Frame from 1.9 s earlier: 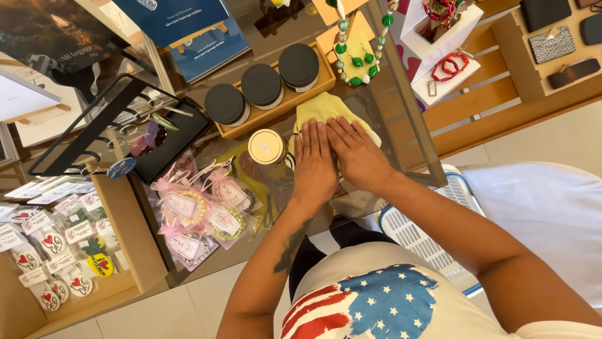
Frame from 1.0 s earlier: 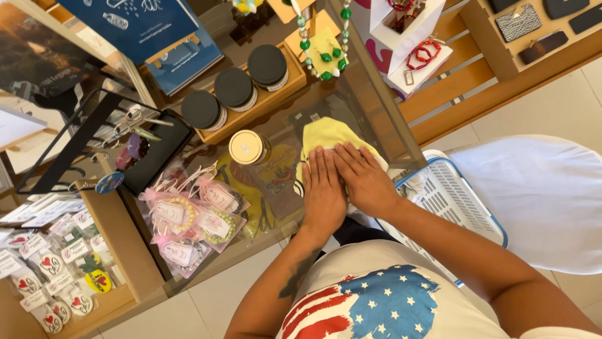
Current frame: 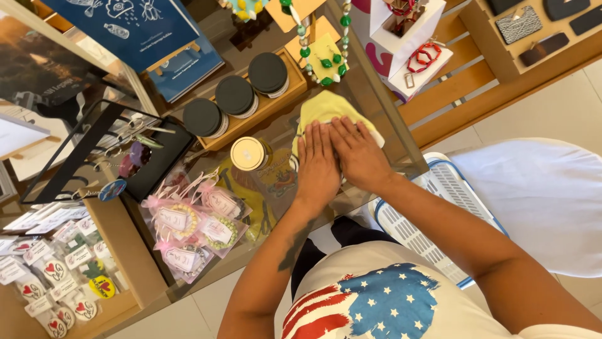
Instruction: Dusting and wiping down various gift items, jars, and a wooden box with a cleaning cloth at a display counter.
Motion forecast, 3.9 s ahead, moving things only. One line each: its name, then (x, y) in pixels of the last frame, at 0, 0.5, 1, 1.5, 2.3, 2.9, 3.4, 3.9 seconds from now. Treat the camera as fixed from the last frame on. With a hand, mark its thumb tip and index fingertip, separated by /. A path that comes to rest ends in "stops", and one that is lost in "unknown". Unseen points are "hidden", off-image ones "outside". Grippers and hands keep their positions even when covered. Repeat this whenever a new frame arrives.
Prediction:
yellow patterned cleaning cloth: (333, 126) (297, 157) (294, 168) (262, 155) (288, 161) (328, 150) (319, 166) (312, 129)
jar with gold lid: (249, 154) (249, 154) (243, 157) (229, 177) (242, 169) (263, 166) (252, 167) (252, 167)
left hand: (334, 157)/(324, 126) (281, 177)/(279, 160) (263, 159)/(209, 152) (250, 178)/(191, 176) (267, 173)/(208, 165) (282, 169)/(230, 155) (348, 189)/(318, 154) (338, 146)/(309, 114)
right hand: (341, 149)/(328, 126) (290, 193)/(280, 171) (286, 195)/(272, 177) (255, 189)/(245, 171) (275, 200)/(266, 173) (320, 173)/(311, 151) (321, 199)/(310, 181) (315, 157)/(302, 143)

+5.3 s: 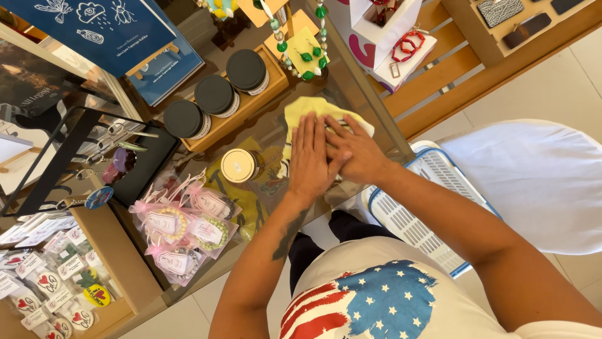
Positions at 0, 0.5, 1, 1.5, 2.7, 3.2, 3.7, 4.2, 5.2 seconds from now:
yellow patterned cleaning cloth: (322, 130) (356, 148) (352, 105) (312, 114) (299, 193) (297, 152) (259, 163) (313, 172) (365, 116)
jar with gold lid: (240, 166) (240, 166) (240, 166) (240, 166) (240, 166) (240, 166) (217, 182) (240, 183) (269, 175)
left hand: (352, 155)/(321, 118) (389, 179)/(360, 136) (383, 132)/(356, 93) (340, 132)/(307, 100) (334, 213)/(293, 181) (298, 175)/(282, 160) (240, 179)/(196, 174) (261, 185)/(211, 173) (287, 181)/(243, 161)
right hand: (330, 160)/(315, 145) (363, 181)/(349, 165) (360, 138)/(343, 120) (324, 142)/(306, 130) (312, 221)/(296, 207) (302, 185)/(286, 168) (260, 199)/(242, 175) (321, 190)/(304, 183) (367, 127)/(357, 114)

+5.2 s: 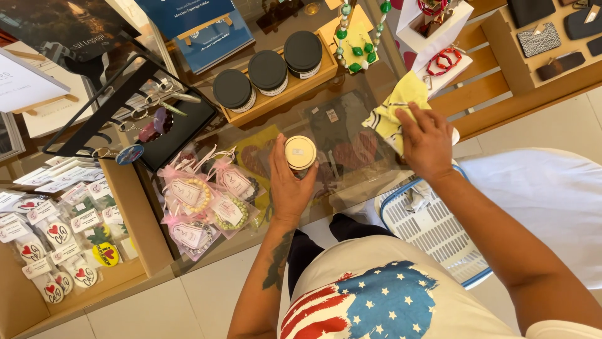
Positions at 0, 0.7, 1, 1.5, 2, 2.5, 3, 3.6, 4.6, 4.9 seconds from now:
yellow patterned cleaning cloth: (403, 115) (352, 148) (377, 145) (329, 145) (313, 155) (343, 165) (390, 156) (384, 160) (353, 147) (353, 150)
jar with gold lid: (300, 154) (310, 145) (318, 141) (313, 149) (301, 163) (307, 151) (364, 111) (391, 96) stops
jar with black lid: (303, 53) (303, 53) (303, 53) (303, 53) (303, 53) (303, 53) (303, 53) (303, 53) (303, 53) (319, 45)
left hand: (317, 164)/(281, 135) (327, 154)/(294, 124) (332, 150)/(302, 117) (332, 160)/(292, 121) (327, 174)/(273, 132) (333, 164)/(276, 131) (377, 126)/(339, 85) (367, 123)/(359, 80) (330, 52)/(299, 12) (335, 53)/(301, 6)
right hand: (402, 126)/(396, 111) (335, 173)/(328, 155) (375, 160)/(364, 149) (338, 154)/(319, 146) (320, 167)/(301, 161) (342, 153)/(335, 142) (399, 145)/(394, 137) (389, 142)/(383, 134) (365, 136)/(359, 129) (365, 139)/(358, 133)

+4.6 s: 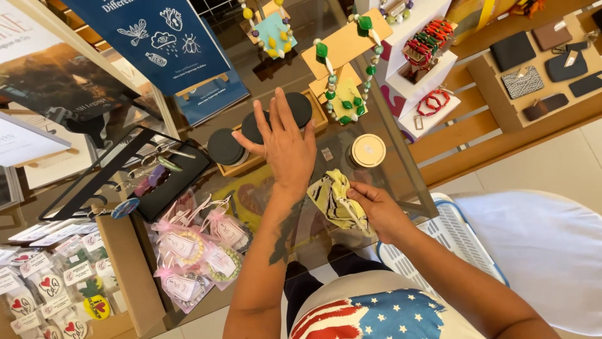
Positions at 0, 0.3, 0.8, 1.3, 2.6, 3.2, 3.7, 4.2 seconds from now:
yellow patterned cleaning cloth: (337, 201) (337, 204) (352, 201) (342, 210) (329, 209) (381, 195) (372, 190) (321, 198)
jar with black lid: (295, 110) (299, 112) (308, 183) (304, 214) (319, 228) (343, 201) (350, 192) hidden
left hand: (310, 117)/(278, 89) (315, 118)/(280, 85) (327, 199)/(271, 159) (325, 230)/(267, 195) (340, 237)/(282, 198) (357, 212)/(317, 176) (363, 205)/(331, 166) (312, 203)/(286, 175)
right hand: (348, 191)/(342, 183) (348, 193)/(342, 186) (362, 185)/(352, 178) (347, 200)/(335, 192) (335, 204)/(329, 194) (393, 183)/(386, 176) (389, 179)/(379, 171) (328, 181)/(319, 172)

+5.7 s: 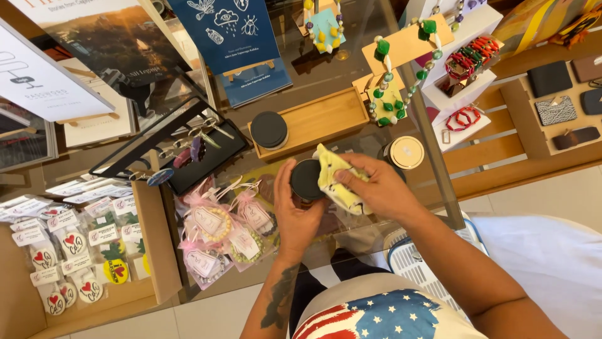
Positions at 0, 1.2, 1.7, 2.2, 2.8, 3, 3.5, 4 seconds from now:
yellow patterned cleaning cloth: (340, 180) (342, 207) (365, 237) (397, 208) (350, 167) (335, 168) (331, 158) (315, 182)
jar with black lid: (308, 182) (316, 211) (333, 192) (350, 186) hidden hidden hidden hidden
jar with black lid: (270, 131) (270, 131) (270, 131) (270, 131) (270, 131) (270, 131) (272, 128) (289, 180)
left hand: (319, 192)/(292, 157) (335, 224)/(304, 190) (344, 199)/(322, 170) (358, 198)/(339, 165) (317, 192)/(310, 160) (297, 167)/(261, 147) (293, 131)/(254, 116) (305, 189)/(273, 165)
right hand: (337, 176)/(333, 161) (343, 190)/(330, 188) (361, 228)/(364, 245) (400, 197)/(383, 198) (360, 148)/(351, 149) (341, 146)/(332, 148) (335, 141)/(328, 139) (316, 181)/(306, 166)

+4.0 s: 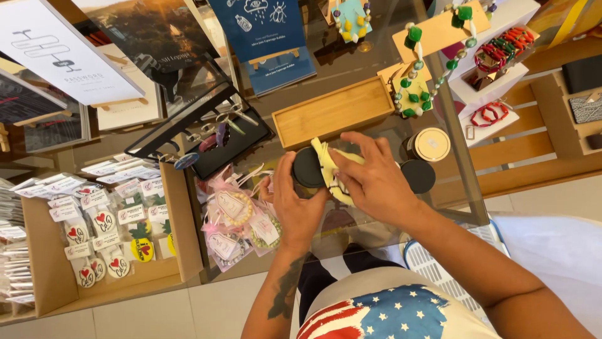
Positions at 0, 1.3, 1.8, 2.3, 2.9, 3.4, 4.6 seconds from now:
yellow patterned cleaning cloth: (337, 171) (354, 206) (385, 234) (427, 205) (467, 173) (466, 162) (409, 171)
jar with black lid: hidden (383, 179) (383, 179) (383, 179) (383, 179) (394, 189) hidden
jar with black lid: (309, 169) (322, 188) (355, 151) (378, 141) (397, 144) (394, 143) hidden
left hand: (324, 179)/(295, 154) (344, 201)/(307, 168) (373, 165)/(345, 129) (386, 159)/(375, 119) (379, 163)/(377, 132) (375, 193)/(378, 138) (343, 191)/(335, 160)
right hand: (338, 170)/(328, 155) (349, 171)/(335, 181) (380, 216)/(371, 223) (431, 184)/(416, 186) (484, 158)/(467, 165) (471, 141)/(459, 142) (408, 169)/(398, 151)

